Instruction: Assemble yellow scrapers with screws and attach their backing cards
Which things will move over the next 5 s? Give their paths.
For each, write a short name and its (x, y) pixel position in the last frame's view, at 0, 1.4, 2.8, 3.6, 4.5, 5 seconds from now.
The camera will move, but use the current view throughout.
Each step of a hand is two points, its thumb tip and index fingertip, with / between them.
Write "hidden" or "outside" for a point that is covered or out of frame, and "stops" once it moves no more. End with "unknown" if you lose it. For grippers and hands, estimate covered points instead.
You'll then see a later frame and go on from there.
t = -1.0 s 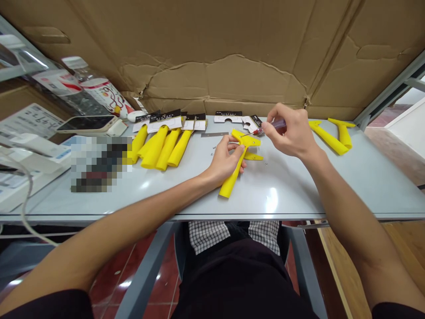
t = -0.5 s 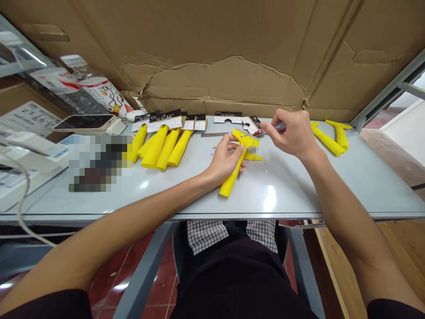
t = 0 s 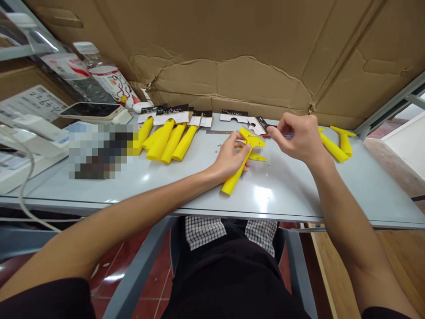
yellow scraper with blade: (239, 163) (235, 146) (233, 145) (233, 144) (215, 121) (209, 117)
small red and blue screwdriver: (276, 134) (279, 135) (281, 138) hidden hidden (295, 144)
black and white backing card: (258, 125) (258, 125) (258, 125) (266, 128) (259, 128) (236, 169)
left hand: (250, 144)/(246, 142) (243, 128)/(243, 126) (238, 126)/(240, 125) (245, 130)/(239, 126) (220, 108)/(215, 104) (212, 101)/(207, 99)
right hand: (269, 129)/(282, 135) (281, 141)/(276, 138) (284, 145)/(277, 139) (258, 130)/(267, 130) (269, 135)/(268, 124) (251, 166)/(244, 158)

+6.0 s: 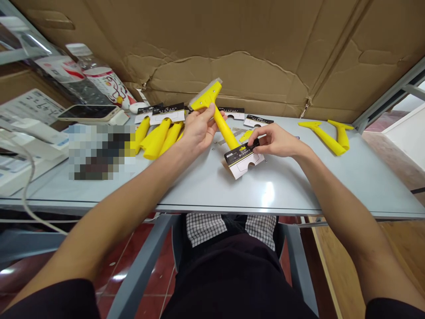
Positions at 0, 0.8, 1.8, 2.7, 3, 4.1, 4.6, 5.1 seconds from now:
yellow scraper with blade: (219, 118) (235, 134) (239, 138) (236, 135) (234, 135) (246, 158) (246, 156) (247, 161)
black and white backing card: (244, 159) (258, 161) (247, 163) (247, 160) (248, 161) (243, 145) (246, 136) (249, 129)
left hand: (219, 100)/(210, 100) (239, 121)/(231, 123) (242, 128)/(223, 114) (238, 126)/(222, 115) (235, 123)/(220, 111) (241, 130)/(231, 121) (241, 124)/(236, 118) (239, 110)/(243, 120)
right hand: (255, 153)/(249, 148) (266, 161)/(273, 153) (253, 158)/(259, 151) (255, 157)/(264, 148) (255, 157)/(266, 148) (249, 145)/(263, 137) (248, 134)/(262, 129) (252, 127)/(264, 123)

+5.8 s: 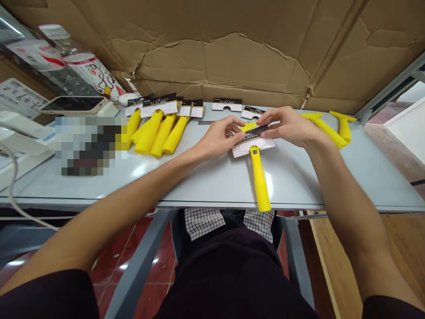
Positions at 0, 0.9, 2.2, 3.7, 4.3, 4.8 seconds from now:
yellow scraper with blade: (257, 168) (253, 160) (257, 168) (257, 169) (240, 168) (149, 101)
black and white backing card: (253, 140) (263, 137) (258, 143) (259, 143) (255, 138) (154, 74)
left hand: (242, 135)/(243, 127) (242, 157)/(253, 152) (242, 149)/(243, 149) (263, 159)/(252, 147) (245, 155)/(247, 150) (166, 100)/(155, 86)
right hand: (259, 137)/(257, 126) (272, 138)/(274, 133) (255, 182)/(250, 182) (273, 164)/(279, 147) stops

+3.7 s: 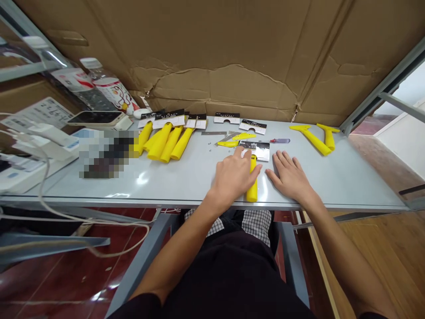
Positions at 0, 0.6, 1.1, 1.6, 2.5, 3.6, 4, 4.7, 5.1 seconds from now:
yellow scraper with blade: (252, 173) (238, 172) (164, 116) (149, 139) (149, 142) (151, 136) stops
black and white backing card: (254, 151) (251, 146) (170, 96) (165, 114) (160, 116) (156, 116) stops
yellow T-shaped scraper handle: (314, 139) (314, 139) (314, 139) (314, 139) (314, 139) (272, 175) (247, 170) stops
left hand: (258, 164)/(248, 154) (242, 160)/(244, 157) (178, 115)/(168, 104) (179, 127)/(162, 120) (167, 125)/(159, 121) (229, 133)/(232, 133) (219, 154)/(223, 150) (202, 131)/(210, 130) (205, 125)/(211, 126)
right hand: (267, 169)/(272, 155) (267, 170)/(273, 156) (268, 170)/(273, 156) (268, 170)/(273, 157) (278, 164)/(278, 156) (267, 184)/(266, 176) (246, 161)/(243, 158) (273, 133)/(267, 134) (267, 132)/(263, 134)

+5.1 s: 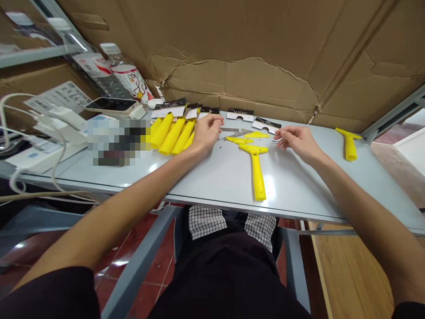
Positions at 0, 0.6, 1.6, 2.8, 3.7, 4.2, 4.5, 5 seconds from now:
yellow T-shaped scraper handle: (257, 170) (257, 170) (257, 170) (257, 170) (257, 170) (256, 168) (252, 163) (255, 163)
thin metal scraper blade: (237, 135) (237, 135) (236, 133) (253, 133) (257, 132) (258, 133) (256, 129) (256, 129)
left hand: (217, 122)/(223, 123) (224, 137)/(226, 137) (224, 138)/(225, 133) (242, 141)/(241, 137) (242, 150)/(242, 143) (248, 140)/(245, 140) (248, 133)/(246, 131) (249, 131)/(250, 130)
right hand: (280, 133)/(276, 135) (275, 139)/(276, 142) (274, 144)/(273, 147) (263, 134)/(270, 141) (267, 137)/(271, 138) (265, 137)/(269, 139) stops

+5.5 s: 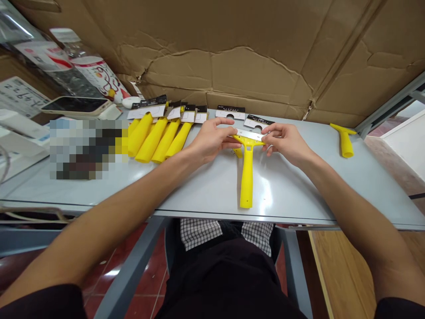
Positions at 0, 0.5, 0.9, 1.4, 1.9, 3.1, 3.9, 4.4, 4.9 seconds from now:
yellow T-shaped scraper handle: (248, 170) (249, 170) (251, 171) (259, 166) (261, 164) (259, 168) stops
yellow plastic clamp plate: (238, 152) (238, 152) (238, 152) (238, 152) (237, 145) (254, 135) stops
left hand: (240, 132)/(234, 123) (240, 134)/(234, 123) (240, 134)/(235, 123) (226, 122)/(223, 114) (244, 148)/(239, 143) (249, 134)/(249, 127) (249, 140)/(245, 132) (248, 141)/(242, 132) (247, 134)/(247, 135)
right hand: (258, 140)/(262, 135) (258, 139)/(263, 135) (260, 140)/(261, 135) (267, 136)/(268, 131) (267, 133)/(270, 130) (262, 137)/(266, 134) (261, 139)/(263, 135) (263, 131)/(262, 134) (261, 138)/(264, 133)

